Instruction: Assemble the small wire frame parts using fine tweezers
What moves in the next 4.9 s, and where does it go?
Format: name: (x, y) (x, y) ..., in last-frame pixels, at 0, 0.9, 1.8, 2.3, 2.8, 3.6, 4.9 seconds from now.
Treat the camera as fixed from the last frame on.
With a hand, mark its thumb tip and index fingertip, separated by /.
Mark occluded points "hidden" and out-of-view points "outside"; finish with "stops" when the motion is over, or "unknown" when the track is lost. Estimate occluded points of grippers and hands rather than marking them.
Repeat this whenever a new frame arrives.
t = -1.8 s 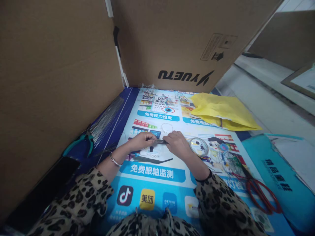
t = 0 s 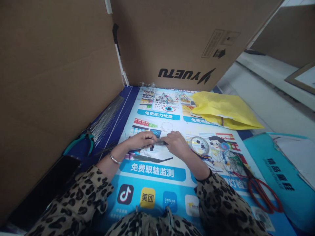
small dark needle-nose pliers with yellow grips: (163, 142) (164, 141) (167, 138) (162, 143) (165, 139) (165, 139) (178, 135)
left hand: (155, 142)/(156, 144) (156, 142)/(157, 143) (154, 136)/(155, 139) (153, 136)/(155, 138) (155, 136)/(156, 138) (152, 132)/(153, 134) (153, 134)/(154, 136)
right hand: (166, 143)/(162, 140) (169, 141)/(166, 140) (164, 139)/(166, 141) (159, 145)/(163, 150) (161, 140)/(162, 143) (159, 140)/(159, 141) (177, 135)/(171, 140)

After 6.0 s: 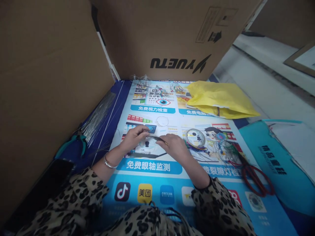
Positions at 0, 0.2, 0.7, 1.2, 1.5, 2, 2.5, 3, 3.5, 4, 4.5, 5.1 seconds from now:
left hand: (148, 133)/(149, 131) (149, 134)/(150, 130) (150, 134)/(149, 135) (149, 134)/(149, 136) (150, 137)/(149, 138) (149, 142)/(149, 143) (148, 143)/(149, 144) (148, 145)/(149, 145) (147, 145)/(148, 145) (148, 144)/(149, 145) (150, 137)/(148, 140) (149, 134)/(151, 135)

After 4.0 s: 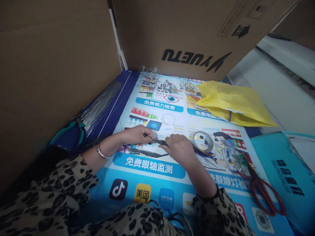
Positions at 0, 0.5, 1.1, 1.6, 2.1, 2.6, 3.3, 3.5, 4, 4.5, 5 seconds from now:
small dark needle-nose pliers with yellow grips: (163, 143) (163, 139) (164, 139) (166, 137) (166, 139) (166, 139) (168, 138) (169, 138) (166, 147) (163, 150) (166, 146)
small thin silver wire frame: (155, 140) (153, 138) (154, 137) (155, 135) (157, 134) (156, 134) (156, 133) (156, 133) (156, 140) (151, 146) (153, 143)
left hand: (152, 142)/(152, 143) (155, 134)/(152, 137) (155, 131)/(156, 133) (153, 128)/(155, 132) (155, 130)/(158, 133) (155, 129)/(155, 133) (153, 126)/(155, 129) (154, 128)/(155, 130) (156, 135)/(157, 137) (155, 138)/(154, 142) (152, 140)/(153, 141)
right hand: (160, 146)/(168, 144) (161, 142)/(168, 143) (161, 141)/(169, 142) (164, 139)/(170, 141) (163, 140)/(160, 139) (165, 141)/(160, 139) (164, 139)/(163, 139) (165, 141)/(166, 140) (163, 151)/(165, 151) (156, 155)/(162, 156) (160, 149)/(165, 153)

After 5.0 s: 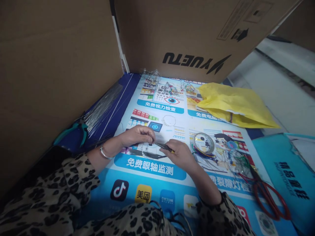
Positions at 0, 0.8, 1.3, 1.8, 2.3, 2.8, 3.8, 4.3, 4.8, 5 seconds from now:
small dark needle-nose pliers with yellow grips: (166, 147) (167, 143) (174, 138) (169, 140) stops
left hand: (153, 140)/(154, 142) (156, 139)/(155, 142) (155, 136)/(156, 138) (154, 136)/(157, 137) (154, 137)/(156, 139) (154, 138)/(155, 141) (157, 138)/(158, 142) stops
right hand: (160, 149)/(166, 154) (165, 144)/(168, 147) (175, 141)/(176, 141) (175, 145)/(175, 145) (174, 146)/(174, 146) (173, 146)/(174, 146) stops

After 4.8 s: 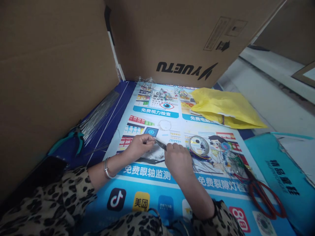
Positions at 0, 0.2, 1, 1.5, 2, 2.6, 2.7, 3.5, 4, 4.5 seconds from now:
small dark needle-nose pliers with yellow grips: (163, 146) (163, 146) (164, 146) (164, 146) (164, 146) (166, 149) (166, 150) (165, 149) (167, 145) (172, 142)
left hand: (156, 142)/(153, 145) (155, 142)/(153, 145) (156, 142)/(156, 143) (154, 143)/(153, 146) (152, 143)/(152, 146) (155, 147)/(154, 148) (155, 148)/(154, 150) (155, 145)/(154, 148) (153, 138)/(152, 141) (153, 138)/(153, 136)
right hand: (169, 150)/(170, 151) (168, 151)/(169, 152) (167, 150)/(169, 151) (168, 151)/(170, 150) (168, 150)/(169, 151) (168, 152)/(170, 153) (167, 152)/(170, 154) (166, 151)/(168, 152) (171, 148)/(172, 149) (171, 145)/(174, 141)

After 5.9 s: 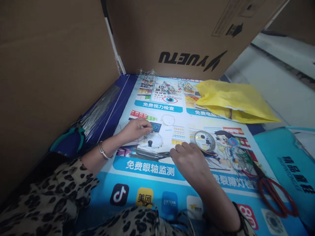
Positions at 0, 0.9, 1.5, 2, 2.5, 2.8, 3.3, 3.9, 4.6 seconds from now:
small dark needle-nose pliers with yellow grips: (167, 154) (166, 155) (173, 152) (166, 141) (163, 134) (163, 131) (161, 131) (162, 126) (165, 121)
small thin silver wire frame: (155, 140) (155, 141) (155, 144) hidden hidden hidden hidden hidden (152, 131)
left hand: (152, 129)/(152, 131) (151, 141)/(149, 144) (152, 144)/(147, 149) (154, 143)/(151, 144) (153, 136)/(152, 137) (151, 133)/(150, 134) (148, 132)/(150, 132) (147, 130)/(149, 130) (149, 124)/(150, 126)
right hand: (179, 154)/(176, 158) (179, 158)/(175, 160) (181, 154)/(180, 156) (164, 143)/(164, 146) (163, 137)/(162, 140) (161, 133)/(160, 135) (162, 133)/(160, 133) (159, 129)/(159, 132) (157, 128)/(158, 128)

